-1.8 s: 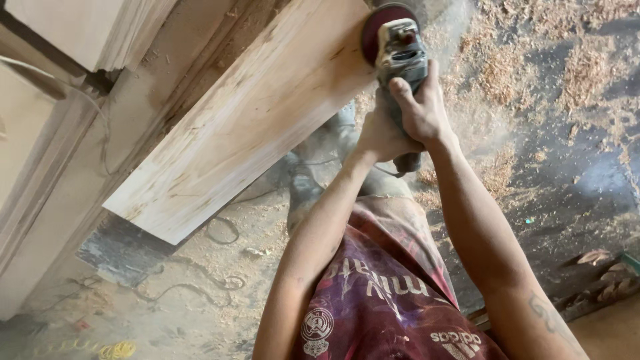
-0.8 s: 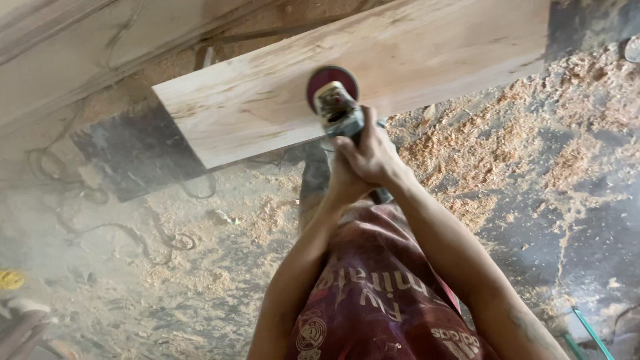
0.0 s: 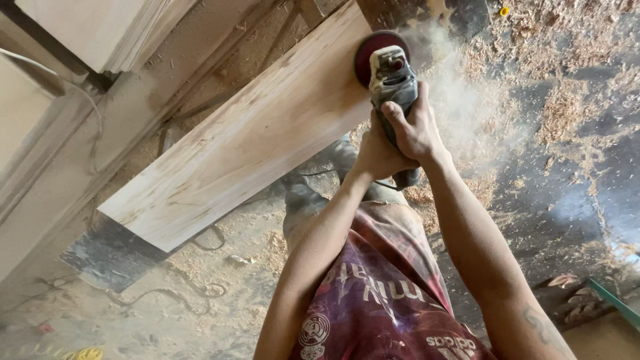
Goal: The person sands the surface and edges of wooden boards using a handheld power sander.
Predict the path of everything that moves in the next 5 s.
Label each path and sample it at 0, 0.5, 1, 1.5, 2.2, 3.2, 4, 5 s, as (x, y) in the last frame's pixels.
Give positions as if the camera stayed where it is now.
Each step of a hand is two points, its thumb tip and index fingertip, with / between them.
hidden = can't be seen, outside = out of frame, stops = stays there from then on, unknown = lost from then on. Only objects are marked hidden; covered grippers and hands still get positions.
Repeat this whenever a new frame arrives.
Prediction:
handheld power sander with red disc: (395, 94) (329, 138) (359, 99) (192, 193) (169, 221) (467, 63) (444, 176) (422, 125)
long pale wooden board: (258, 128) (258, 128) (258, 128) (258, 128) (258, 128) (258, 128) (267, 62) (252, 22)
left hand: (422, 156)/(390, 105) (380, 166)/(361, 139) (386, 163)/(349, 113) (257, 218)/(208, 187) (241, 231)/(194, 210) (462, 142)/(435, 78) (208, 118)/(155, 82) (183, 103)/(153, 103)
right hand: (386, 103)/(406, 82) (328, 150)/(348, 119) (346, 110)/(366, 91) (182, 212)/(197, 173) (160, 241)/(168, 205) (453, 69)/(475, 49) (421, 179)/(446, 155) (393, 140)/(441, 111)

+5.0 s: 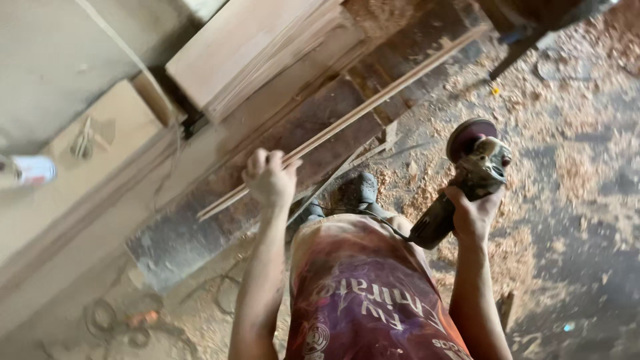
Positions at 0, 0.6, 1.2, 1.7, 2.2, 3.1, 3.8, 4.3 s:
handheld power sander with red disc: (472, 180) (385, 189) (272, 255) (268, 254) (321, 230) (495, 151) (615, 71) outside
long pale wooden board: (345, 122) (335, 135) (334, 150) (325, 152) (349, 148) (380, 143) (375, 140) (371, 132)
left hand: (300, 160)/(282, 158) (238, 234)/(227, 226) (272, 204)/(262, 204) (262, 203)/(258, 202) (270, 211)/(258, 210) (274, 218)/(265, 215) (273, 208)/(266, 209) (266, 201)/(252, 196)
right hand: (451, 190)/(485, 171) (378, 210)/(401, 157) (285, 275)/(262, 224) (278, 276)/(262, 223) (325, 249)/(323, 194) (486, 174)/(517, 108) (593, 96)/outside (636, 63)/outside

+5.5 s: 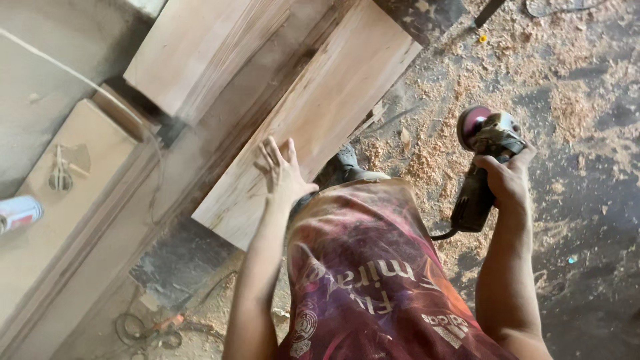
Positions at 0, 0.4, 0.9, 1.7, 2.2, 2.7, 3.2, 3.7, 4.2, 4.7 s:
handheld power sander with red disc: (490, 160) (480, 172) (467, 164) (294, 204) (186, 299) (225, 262) (306, 183) (397, 103) (480, 22) outside
long pale wooden board: (310, 122) (310, 127) (305, 132) (229, 188) (194, 222) (208, 203) (251, 155) (296, 127) (300, 126) (314, 116)
left hand: (308, 183)/(284, 141) (298, 183)/(295, 149) (273, 172)/(279, 146) (208, 240)/(190, 244) (194, 237)/(189, 243) (210, 231)/(194, 237) (212, 221)/(199, 227) (220, 221)/(209, 226) (214, 222)/(205, 228) (222, 219)/(210, 224)
right hand: (480, 162)/(522, 141) (473, 172)/(511, 153) (457, 164)/(492, 144) (302, 230)/(290, 170) (209, 311)/(155, 278) (238, 279)/(201, 234) (312, 205)/(298, 142) (392, 126)/(399, 49) (467, 48)/outside outside

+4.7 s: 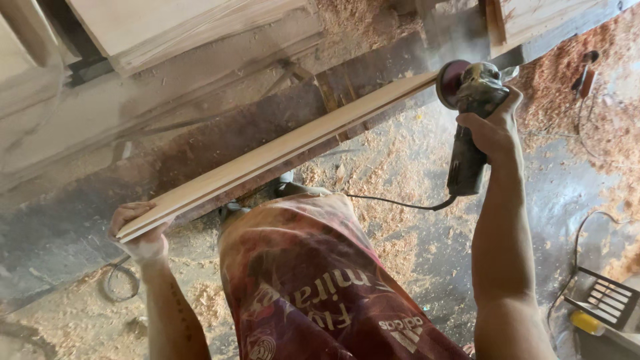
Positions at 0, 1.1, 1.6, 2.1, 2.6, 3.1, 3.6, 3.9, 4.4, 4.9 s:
handheld power sander with red disc: (477, 112) (474, 111) (476, 111) (466, 141) (467, 126) (462, 112) (445, 99) (380, 87) (216, 150) (161, 187)
long pale wooden board: (290, 146) (288, 141) (302, 69) (316, 87) (302, 88) (308, 93) (293, 94) (277, 119) stops
left hand: (162, 210)/(147, 212) (155, 199)/(141, 201) (253, 93)/(220, 83) (284, 62)/(260, 76) (256, 83)/(226, 72) (287, 152)/(284, 100) (281, 155)/(283, 109) (375, 177)/(344, 138) (267, 206)/(241, 188) (216, 208)/(177, 194)
right hand: (461, 120)/(506, 88) (459, 124)/(504, 89) (466, 113)/(499, 91) (461, 139)/(490, 128) (461, 125)/(491, 111) (452, 116)/(481, 93) (434, 106)/(461, 81) (381, 101)/(395, 69) (201, 162)/(204, 150) (142, 193)/(162, 179)

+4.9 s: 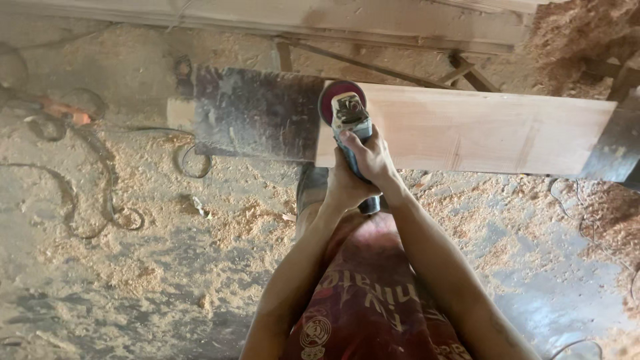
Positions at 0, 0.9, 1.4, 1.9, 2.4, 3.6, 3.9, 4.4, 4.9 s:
handheld power sander with red disc: (353, 133) (484, 156) (437, 146) (365, 129) (402, 140) (569, 160) (582, 166) (584, 177) (583, 183)
left hand: (384, 187)/(352, 144) (480, 215)/(461, 169) (436, 203)/(414, 155) (387, 184)/(358, 141) (422, 195)/(390, 150) (575, 213)/(549, 171) (578, 219)/(553, 177) (566, 226)/(547, 183) (589, 231)/(561, 195)
right hand: (347, 134)/(353, 124) (485, 156)/(478, 149) (436, 143)/(431, 137) (359, 130)/(364, 118) (397, 138)/(398, 131) (578, 157)/(565, 154) (598, 163)/(578, 159) (594, 175)/(576, 170) (596, 184)/(581, 179)

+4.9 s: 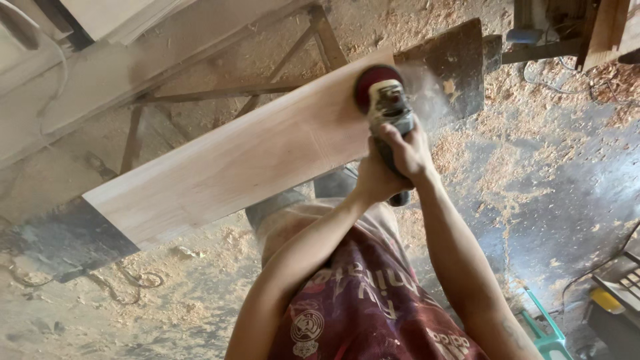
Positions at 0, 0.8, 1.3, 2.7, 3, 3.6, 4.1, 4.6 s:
handheld power sander with red disc: (391, 121) (405, 121) (381, 130) (224, 187) (292, 150) (329, 124) (193, 186) (124, 219)
left hand: (418, 174)/(387, 139) (429, 168)/(399, 131) (415, 183)/(384, 143) (279, 211)/(246, 185) (332, 197)/(304, 160) (343, 189)/(316, 139) (239, 233)/(203, 190) (161, 249)/(157, 214)
right hand: (384, 130)/(393, 113) (399, 129)/(403, 117) (378, 141)/(386, 128) (212, 203)/(236, 174) (275, 167)/(294, 140) (320, 132)/(321, 121) (177, 204)/(187, 182) (115, 237)/(143, 206)

